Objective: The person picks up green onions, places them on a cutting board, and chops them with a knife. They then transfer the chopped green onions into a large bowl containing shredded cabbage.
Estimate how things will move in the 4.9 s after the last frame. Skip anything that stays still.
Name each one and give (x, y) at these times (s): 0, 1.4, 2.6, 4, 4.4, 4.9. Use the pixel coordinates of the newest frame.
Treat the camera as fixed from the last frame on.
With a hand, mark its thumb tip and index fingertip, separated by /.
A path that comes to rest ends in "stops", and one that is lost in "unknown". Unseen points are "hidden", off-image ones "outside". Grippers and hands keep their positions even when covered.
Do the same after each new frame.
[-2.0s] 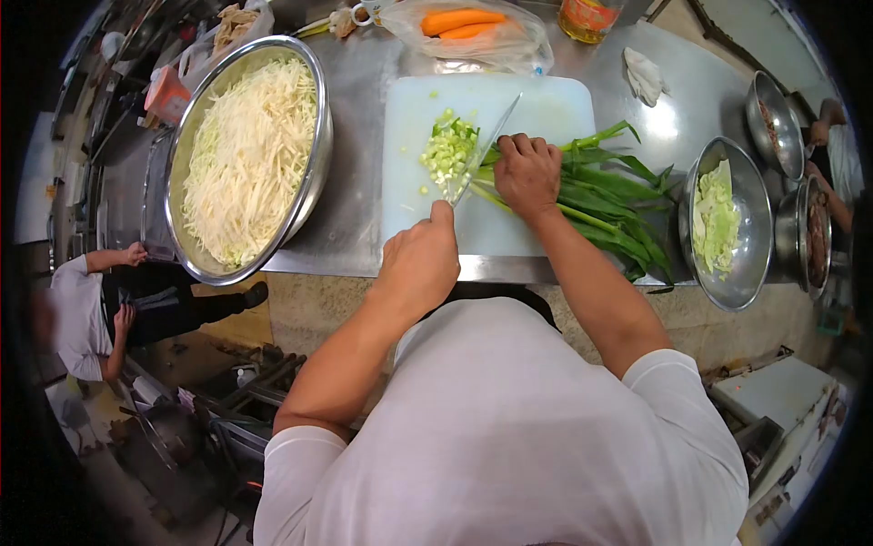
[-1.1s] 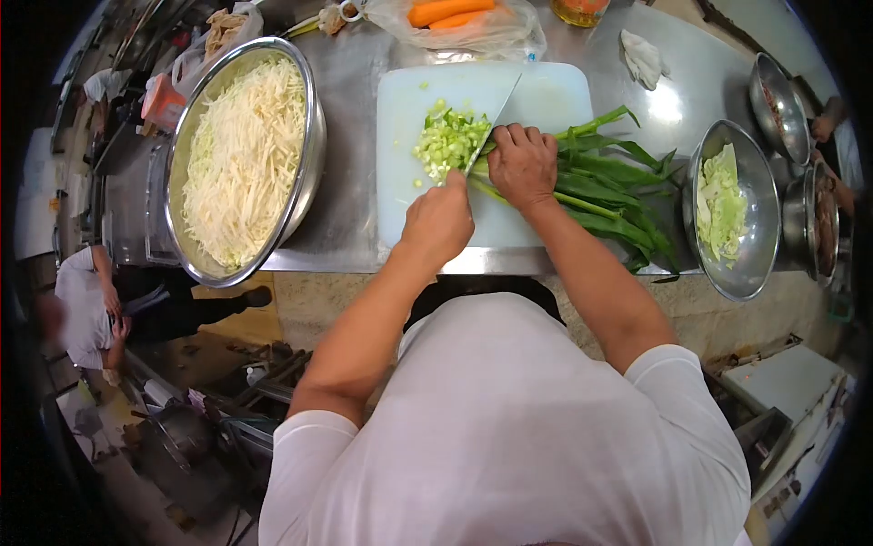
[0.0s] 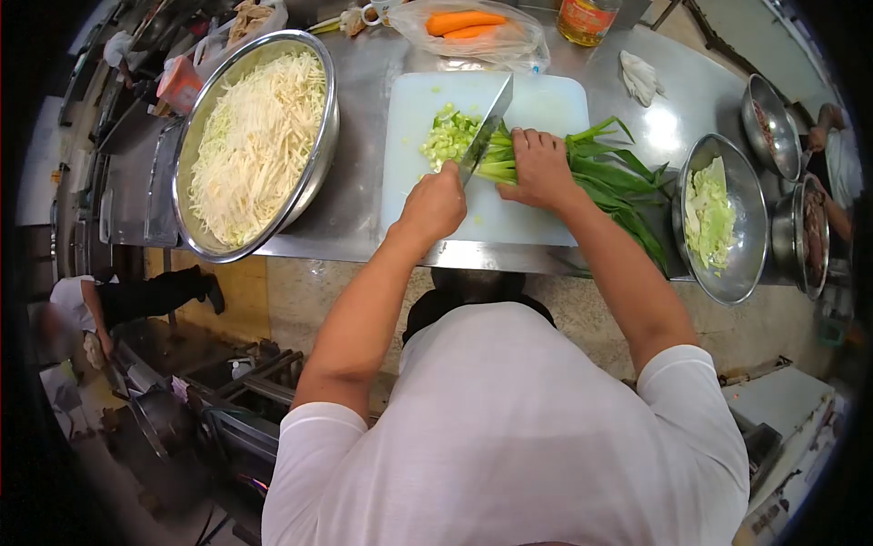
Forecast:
steel cleaver: (487, 127) (510, 135) (479, 124) (493, 142) stops
bunch of green onions: (580, 169) (583, 184) (582, 180) (563, 178) stops
left hand: (456, 181)/(448, 180) (455, 213)/(457, 200) (450, 186)/(439, 185) (467, 189)/(456, 190) stops
right hand: (501, 183)/(514, 131) (513, 149)/(515, 140) (518, 143)/(522, 134) (540, 116)/(548, 113) (577, 72)/(570, 77) (528, 103)/(531, 96)

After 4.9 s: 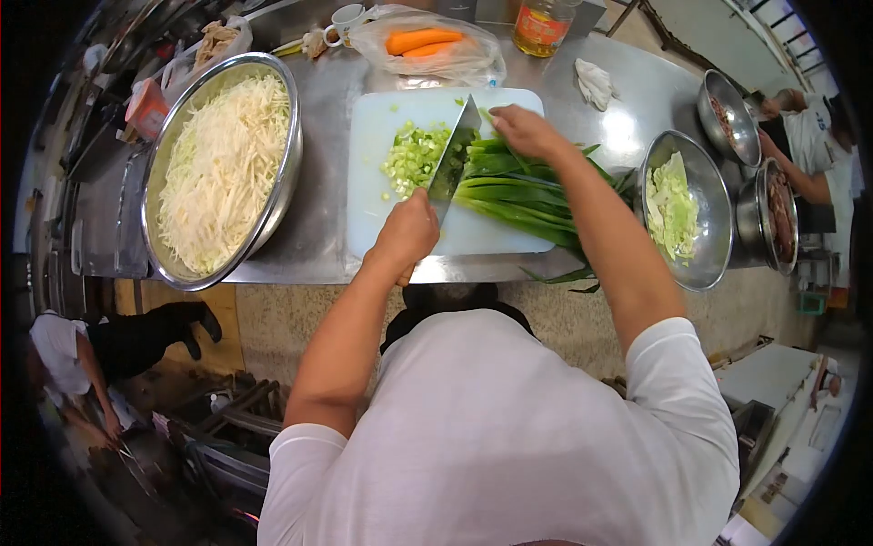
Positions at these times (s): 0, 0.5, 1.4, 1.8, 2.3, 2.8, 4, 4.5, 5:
steel cleaver: (454, 153) (450, 144) (471, 141) (470, 141) (478, 139) (484, 139) (481, 137) (486, 154) (492, 143)
bunch of green onions: (529, 188) (534, 183) (550, 185) (548, 189) (547, 189) (547, 190) (550, 188) (556, 192) (555, 192)
left hand: (432, 205)/(421, 208) (431, 205)/(421, 206) (444, 221)/(437, 215) (444, 218)/(434, 216) (439, 217)/(438, 204) (442, 215)/(441, 203) (451, 201)/(441, 199) (450, 228)/(444, 220) (456, 213)/(451, 204)
right hand: (486, 116)/(489, 109) (487, 201)/(486, 136) (479, 171)/(480, 136) (483, 155)/(482, 145) (482, 158)/(481, 146) (481, 159)/(483, 146) (493, 154)/(494, 143) (490, 165)/(492, 152) (491, 166)/(493, 153)

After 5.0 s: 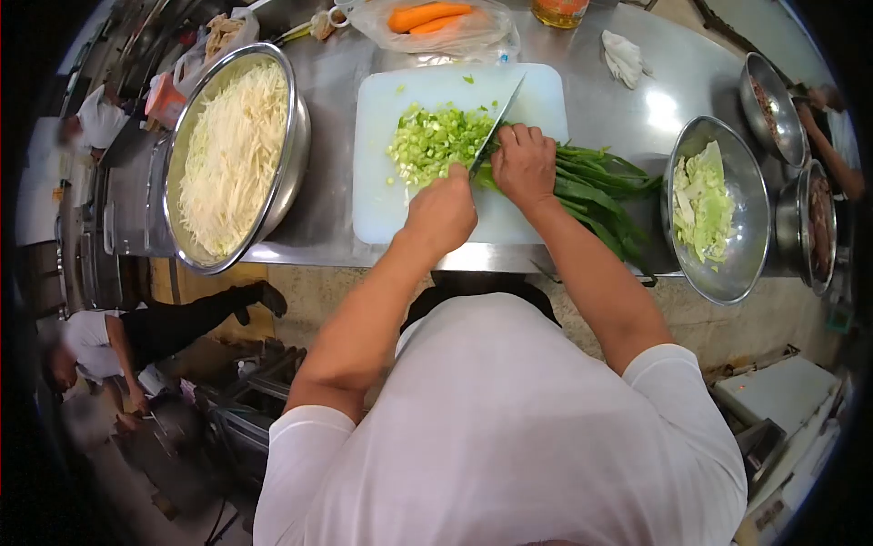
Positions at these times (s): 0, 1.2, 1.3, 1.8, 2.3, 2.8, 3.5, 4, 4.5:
steel cleaver: (496, 126) (457, 130) (455, 123) (478, 129) (478, 119) (491, 129) (492, 130) (487, 127) (492, 132)
bunch of green onions: (570, 180) (553, 171) (556, 172) (569, 176) stops
left hand: (455, 201)/(451, 192) (430, 186)/(422, 184) (429, 188)/(422, 185) (454, 197)/(445, 194) (437, 207)/(429, 199) (439, 219)/(439, 204) (447, 212)/(443, 204) (454, 188)/(446, 185) (452, 197)/(449, 189)
right hand: (500, 149)/(501, 135) (486, 167)/(506, 116) (491, 181)/(504, 122) (491, 151)/(505, 125) (499, 143)/(500, 130) stops

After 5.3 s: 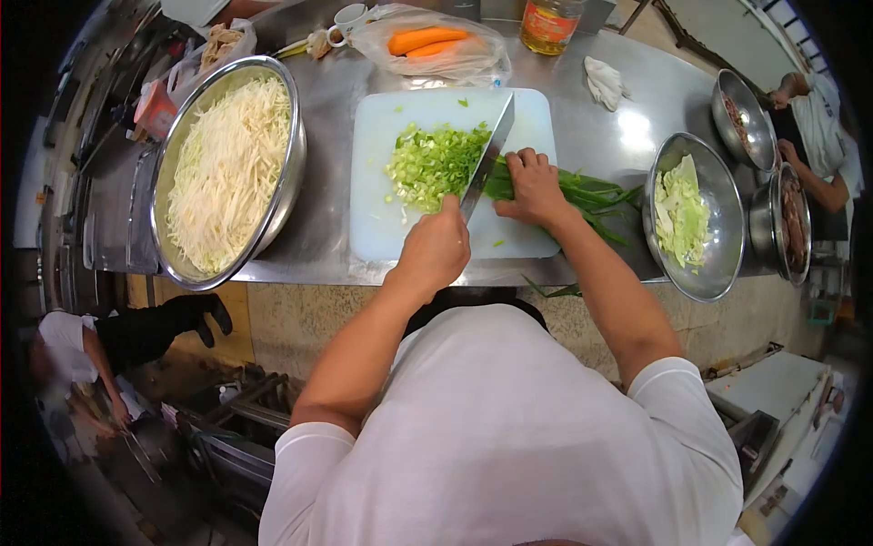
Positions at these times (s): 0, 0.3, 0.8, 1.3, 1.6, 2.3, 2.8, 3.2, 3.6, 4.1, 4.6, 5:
steel cleaver: (488, 154) (491, 156) (505, 145) (512, 152) (512, 147) (478, 154) (481, 153) (505, 146) (508, 145) (498, 159) (457, 125) (470, 162)
left hand: (462, 218)/(453, 215) (462, 225)/(453, 221) (461, 212)/(461, 203) (463, 222)/(458, 215) (464, 214)/(463, 205) (448, 200)/(437, 200) (452, 210)/(441, 207) (462, 215)/(460, 204) (466, 203)/(462, 196) (465, 214)/(458, 211) (432, 183)/(421, 186) (446, 212)/(436, 214)
right hand: (499, 205)/(509, 154) (505, 169)/(511, 154) stops

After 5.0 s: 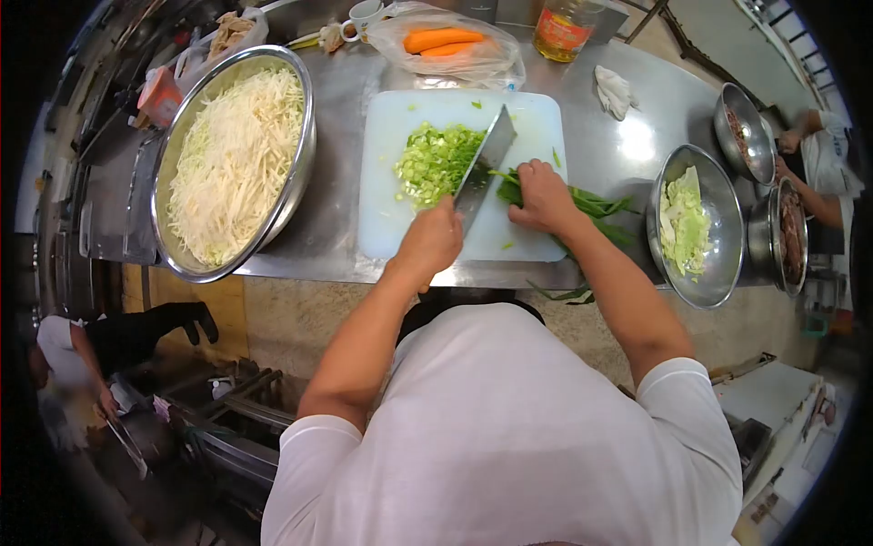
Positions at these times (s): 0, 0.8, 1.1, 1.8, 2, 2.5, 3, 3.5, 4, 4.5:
steel cleaver: (484, 164) (494, 152) (507, 155) (518, 147) (518, 151) (515, 151) (479, 146) (482, 144) (496, 141) (503, 140)
bunch of green onions: (565, 205) (562, 205) (562, 207) (568, 208) (568, 208) (568, 208) (554, 198) (546, 191) (553, 189) (557, 194)
left hand: (459, 213)/(448, 214) (462, 214)/(456, 212) (464, 228)/(455, 221) (470, 210)/(467, 201) (473, 217)/(468, 210) (475, 206)/(465, 204) (448, 195)/(438, 195) (447, 198)/(439, 198) (463, 201)/(454, 197) (457, 205)/(450, 199)
right hand: (515, 208)/(523, 172) (510, 171)/(516, 158) (512, 174)/(513, 161) (512, 175)/(513, 161) (511, 177)/(512, 163) (510, 180)/(514, 166) (501, 165)/(505, 150) (498, 193)/(517, 149) (504, 182)/(518, 150) (513, 166)/(512, 153)

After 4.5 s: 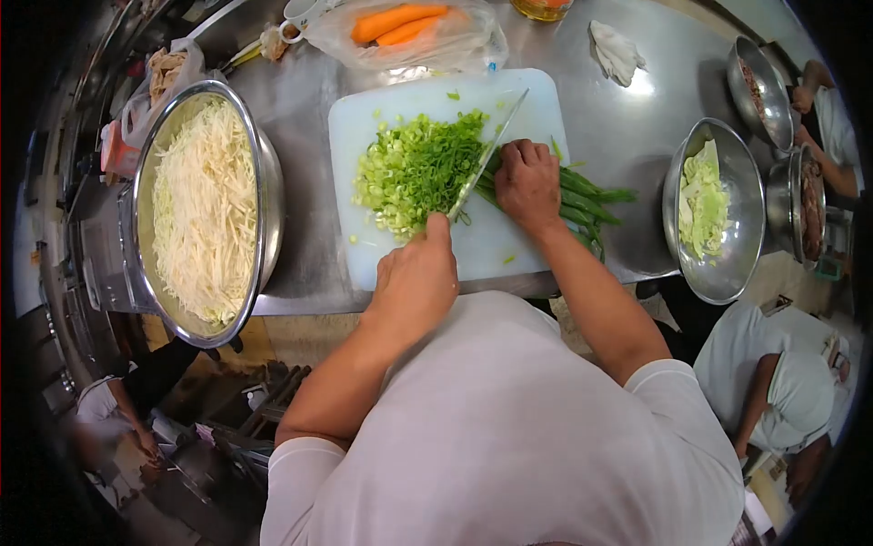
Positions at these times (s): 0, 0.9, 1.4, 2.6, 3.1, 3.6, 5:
steel cleaver: (488, 153) (500, 157) (514, 132) (493, 144) (508, 157) (515, 143) (474, 144)
left hand: (444, 242)/(434, 238) (449, 240)/(445, 233) (468, 209)/(458, 205) (459, 219)/(448, 216) (457, 246)/(451, 238) (466, 221)/(460, 215) (444, 219)/(433, 219)
right hand: (506, 166)/(502, 152) (508, 168)/(507, 153) (508, 173)/(508, 156) (502, 183)/(519, 145) (510, 168)/(511, 153) (512, 169)/(512, 154) (530, 174)/(528, 157)

